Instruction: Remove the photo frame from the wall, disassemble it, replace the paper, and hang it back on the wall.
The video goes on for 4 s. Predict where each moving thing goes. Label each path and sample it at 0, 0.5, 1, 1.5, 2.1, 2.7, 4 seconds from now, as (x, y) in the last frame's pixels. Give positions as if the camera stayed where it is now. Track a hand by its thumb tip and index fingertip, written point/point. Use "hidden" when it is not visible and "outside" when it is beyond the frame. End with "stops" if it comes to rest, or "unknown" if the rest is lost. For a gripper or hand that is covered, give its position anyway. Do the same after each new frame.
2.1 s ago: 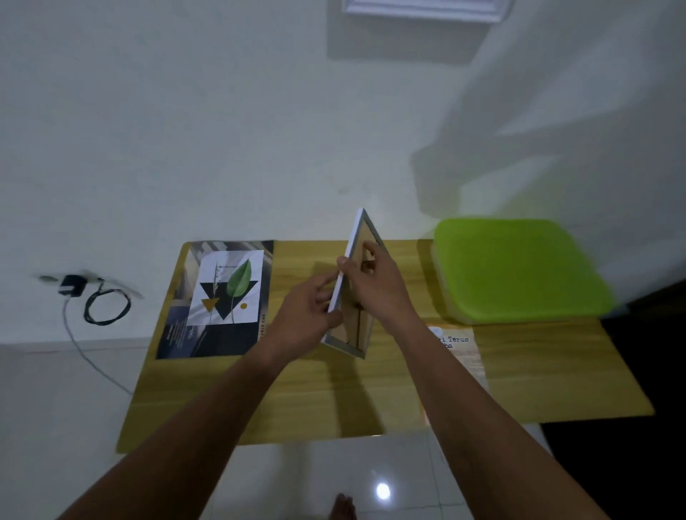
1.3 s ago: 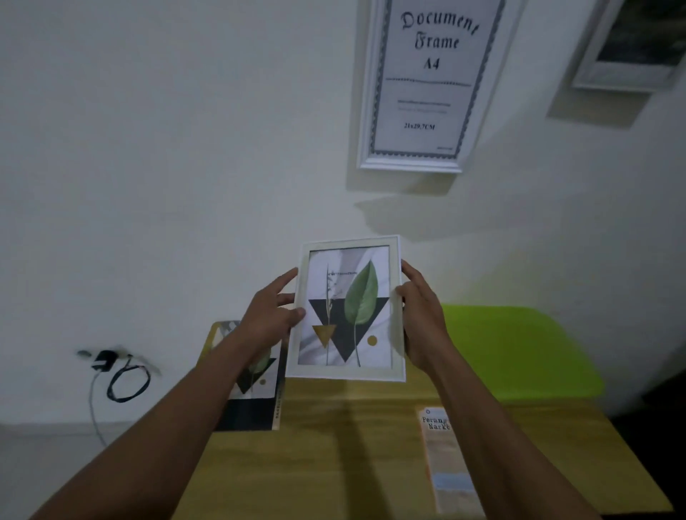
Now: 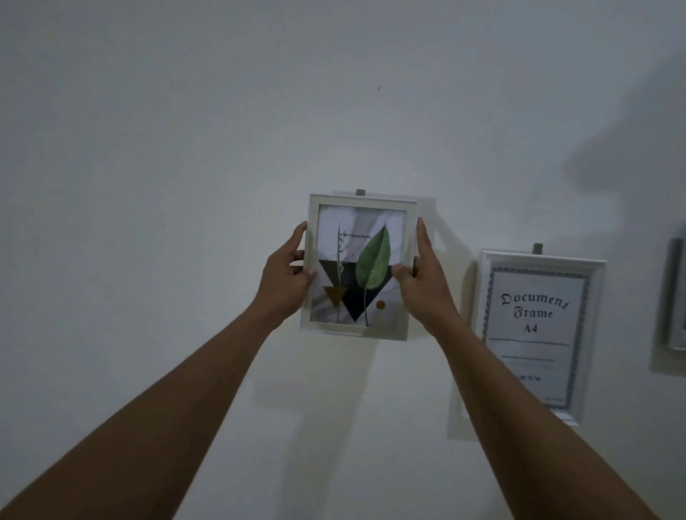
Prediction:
right hand: (396, 264)/(419, 216) (391, 263)/(412, 219) (393, 261)/(415, 223) (391, 262)/(413, 233) stops

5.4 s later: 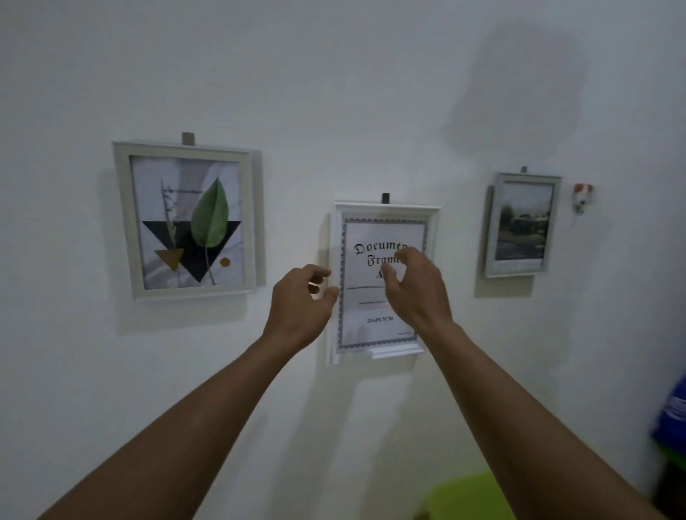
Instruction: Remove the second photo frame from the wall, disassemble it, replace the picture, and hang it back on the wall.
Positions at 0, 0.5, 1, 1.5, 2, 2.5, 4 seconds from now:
white A4 picture frame: (381, 281) (388, 277) (401, 292) (410, 498) outside outside outside
"Document Frame A4" paper sheet: (381, 281) (387, 279) (397, 293) (401, 484) outside hidden hidden
left hand: (335, 285)/(329, 269) (341, 304)/(335, 288) (343, 317)/(335, 292) outside/(316, 475) outside outside outside
right hand: (387, 261)/(397, 251) (421, 292)/(433, 272) (442, 301)/(447, 273) (464, 471)/(462, 436) outside outside outside

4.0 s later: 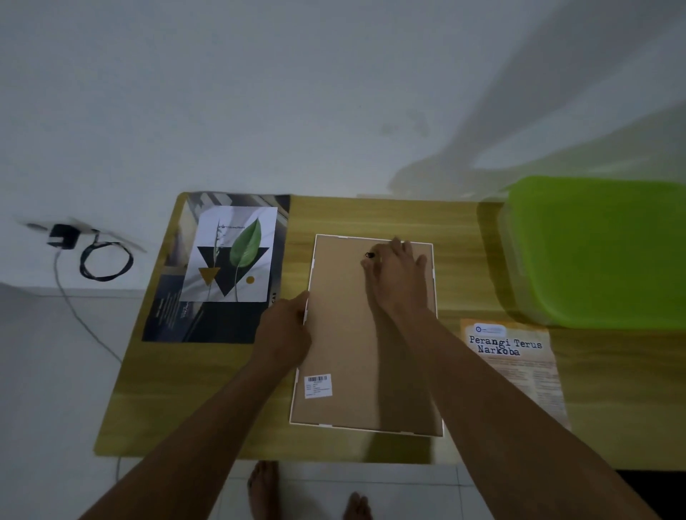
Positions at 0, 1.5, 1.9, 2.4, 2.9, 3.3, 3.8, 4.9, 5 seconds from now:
brown backing board: (370, 330) (361, 325) (361, 324) (363, 320) (357, 314) (351, 317) (350, 322) (356, 311) (362, 304)
left hand: (298, 319)/(319, 295) (329, 320)/(309, 288) (327, 315)/(312, 285) (328, 311)/(313, 279) (322, 307)/(299, 275) (317, 313)/(291, 277) (314, 316)/(286, 270) (307, 293)/(296, 243) (312, 284)/(302, 231)
right hand: (370, 259)/(374, 258) (368, 254)/(369, 245) (403, 272)/(427, 266) (406, 274)/(419, 276) (403, 276)/(420, 240) (414, 302)/(420, 254) (415, 306)/(421, 261) (419, 301)/(438, 262) (427, 299)/(451, 254)

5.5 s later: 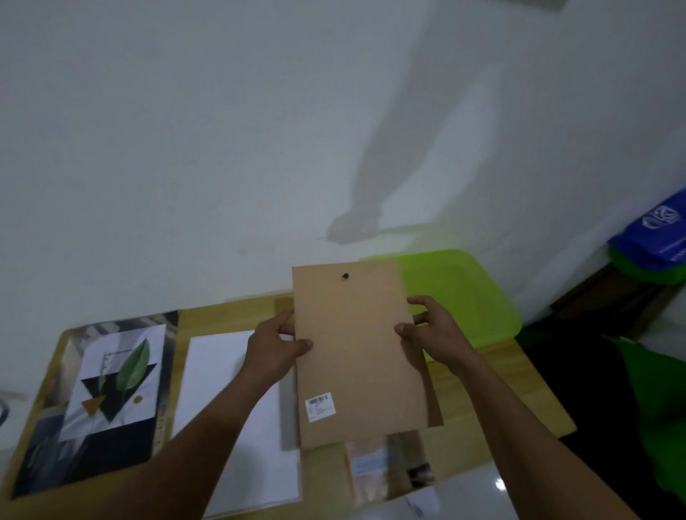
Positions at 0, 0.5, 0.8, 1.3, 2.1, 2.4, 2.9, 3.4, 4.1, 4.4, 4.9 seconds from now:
brown backing board: (359, 350) (415, 317) (418, 315) stops
"Document Frame A4" paper sheet: (238, 413) (238, 413) (238, 413) (238, 413) (238, 413) (250, 411) (245, 412) (247, 410) (242, 400) (233, 394) (224, 368)
left hand: (313, 343)/(300, 303) (381, 313)/(358, 289) (382, 313)/(361, 292) (340, 333)/(326, 318) (193, 467)/(177, 430) (204, 467)/(192, 445) (210, 446)/(183, 426) (204, 443)/(189, 428) (186, 422)/(183, 417) (182, 412)/(176, 385) (218, 408)/(216, 374)
right hand: (398, 331)/(407, 306) (443, 307)/(449, 281) (448, 305)/(453, 294) (413, 299)/(414, 278) (272, 452)/(277, 421) (283, 448)/(288, 404) (278, 427)/(282, 388) (286, 401)/(288, 371) (285, 400)/(290, 366) (272, 381)/(293, 349) (234, 341)/(229, 335)

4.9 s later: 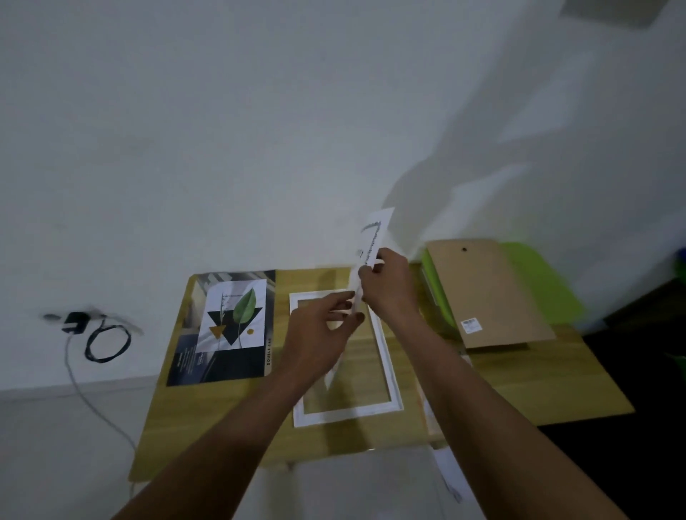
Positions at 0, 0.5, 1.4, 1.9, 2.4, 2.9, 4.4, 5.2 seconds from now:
"Document Frame A4" paper sheet: (359, 287) (387, 356) (462, 414) (464, 414) (469, 409) stops
car brochure sheet: (223, 333) (223, 333) (223, 333) (223, 333) (223, 333) (223, 333) (217, 373) (216, 413)
left hand: (359, 310)/(354, 290) (343, 336)/(335, 315) (428, 393)/(428, 374) (443, 400)/(428, 372) (423, 378)/(405, 366) (266, 343)/(257, 331) (223, 324)/(224, 316) (224, 322)/(226, 309)
right hand: (366, 269)/(361, 265) (436, 314)/(438, 287) (498, 385)/(499, 376) (488, 395)/(491, 372) (464, 369)/(466, 352) (306, 337)/(312, 329) (218, 391)/(242, 365) (219, 421)/(242, 369)

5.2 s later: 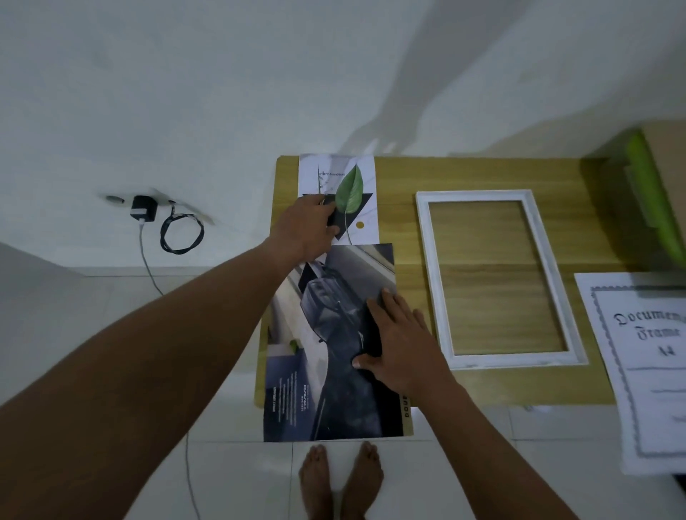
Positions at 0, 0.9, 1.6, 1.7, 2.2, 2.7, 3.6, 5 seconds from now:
car brochure sheet: (336, 338) (324, 339) (358, 293) (386, 273) (595, 129) (540, 217) (483, 276) (481, 274)
left hand: (337, 226)/(335, 208) (265, 309)/(257, 283) (285, 244)/(285, 216) (304, 213)/(307, 180) (606, 111)/outside (505, 192)/(473, 173) (461, 264)/(445, 236) (479, 278)/(444, 229)
right hand: (352, 355)/(370, 291) (349, 345)/(382, 304) (422, 318)/(430, 285) (431, 301)/(447, 275) (590, 280)/(665, 146) outside (550, 280)/(554, 246) (535, 288)/(539, 248)

